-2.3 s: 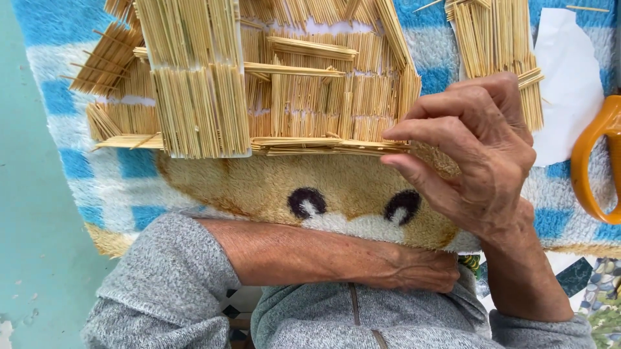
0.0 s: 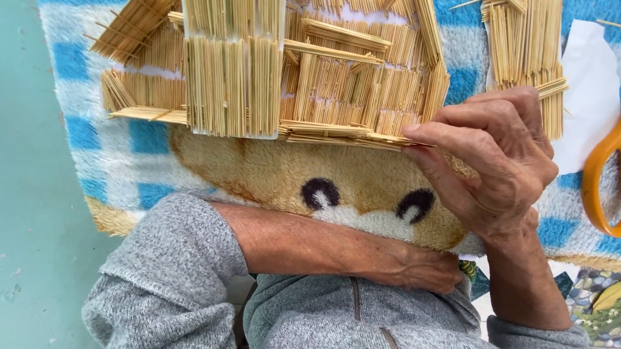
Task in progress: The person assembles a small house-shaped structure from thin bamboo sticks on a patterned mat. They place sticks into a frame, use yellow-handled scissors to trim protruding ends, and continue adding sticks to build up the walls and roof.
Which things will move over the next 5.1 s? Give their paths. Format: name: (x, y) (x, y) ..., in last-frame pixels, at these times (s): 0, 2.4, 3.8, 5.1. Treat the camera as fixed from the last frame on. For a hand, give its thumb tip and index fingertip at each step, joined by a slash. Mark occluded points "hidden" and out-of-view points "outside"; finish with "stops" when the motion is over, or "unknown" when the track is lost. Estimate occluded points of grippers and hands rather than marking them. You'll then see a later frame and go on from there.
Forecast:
left hand: (426, 273)/(436, 286) (453, 267)/(438, 262) (451, 269)/(432, 263) (453, 270)/(427, 270)
right hand: (404, 137)/(410, 126) (400, 136)/(408, 123) (396, 149)/(411, 118) (391, 158)/(420, 102)

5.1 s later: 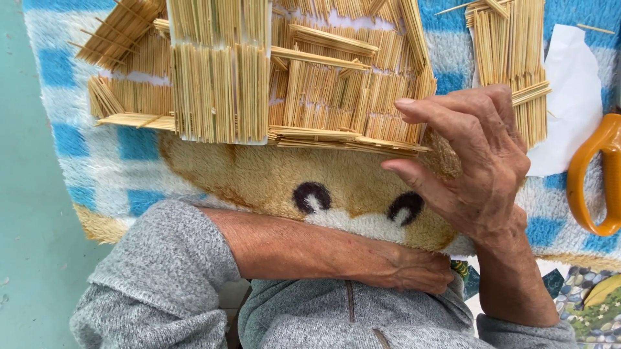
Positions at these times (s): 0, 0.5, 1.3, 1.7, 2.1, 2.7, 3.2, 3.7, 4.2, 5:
left hand: (445, 269)/(420, 269) (443, 265)/(413, 274) (444, 269)/(414, 275) (442, 266)/(421, 268) (442, 256)/(415, 261) (441, 275)/(422, 272) (442, 267)/(414, 271) (446, 265)/(418, 267) (433, 273)/(423, 271) (425, 275)/(401, 271)
right hand: (379, 160)/(406, 104) (383, 162)/(415, 99) (388, 167)/(433, 92) (386, 168)/(436, 86) (378, 186)/(473, 73) (383, 178)/(470, 63) (379, 173)/(456, 62) (382, 173)/(470, 61) (402, 179)/(507, 42) (474, 39)/outside

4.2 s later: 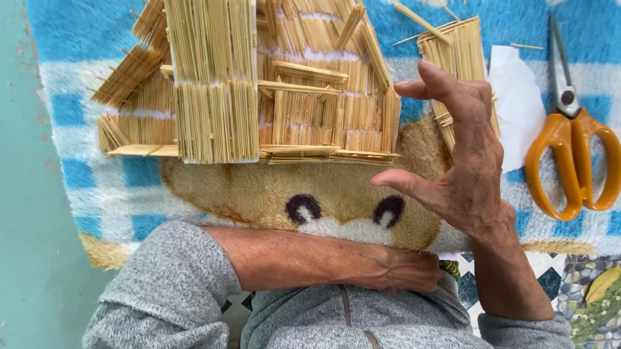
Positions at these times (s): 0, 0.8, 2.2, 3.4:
left hand: (426, 278)/(416, 278) (418, 280)/(394, 279) (411, 273)/(390, 278) (424, 264)/(403, 270)
right hand: (372, 183)/(430, 73) (416, 70)/(427, 8) (418, 69)/(425, 16) (407, 76)/(417, 22)

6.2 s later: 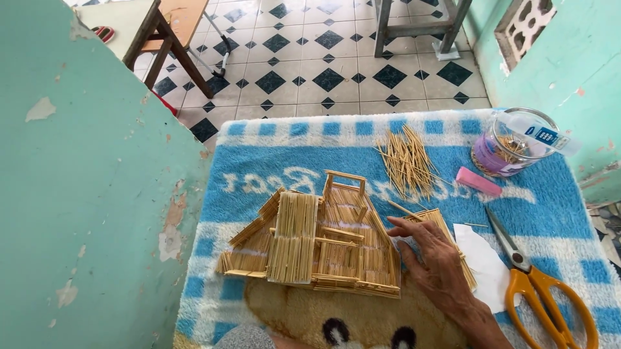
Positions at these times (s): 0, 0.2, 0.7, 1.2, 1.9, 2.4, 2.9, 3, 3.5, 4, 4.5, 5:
right hand: (396, 244)/(392, 217) (397, 247)/(392, 218) (392, 236)/(385, 219) (368, 247)/(371, 243) (363, 280)/(370, 268) (366, 273)/(372, 269) (366, 273)/(376, 271) (366, 273)/(377, 271) (365, 273)/(375, 271) (367, 274)/(369, 267) stops

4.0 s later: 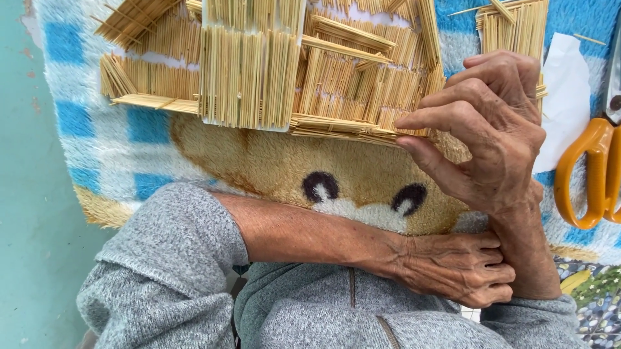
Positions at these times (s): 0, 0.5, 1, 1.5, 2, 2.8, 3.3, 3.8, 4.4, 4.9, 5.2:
right hand: (398, 135)/(402, 119) (399, 140)/(406, 117) (400, 143)/(406, 117) (403, 142)/(407, 116) (431, 105)/(446, 108) (477, 99)/(462, 74) (458, 100)/(452, 92) (418, 135)/(425, 113) (410, 135)/(418, 113) stops

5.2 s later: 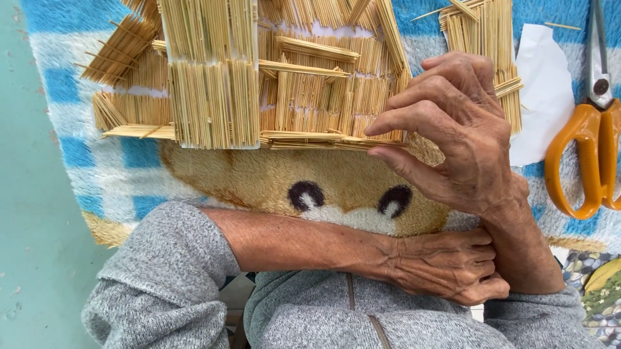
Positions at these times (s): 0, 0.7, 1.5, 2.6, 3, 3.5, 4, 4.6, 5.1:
right hand: (366, 147)/(374, 126) (363, 143)/(372, 130) (363, 142)/(370, 134) (359, 143)/(368, 134) (359, 143)/(369, 133) (363, 134)/(370, 137) (362, 133)/(370, 136) (357, 137)/(371, 131) (360, 133)/(371, 138)

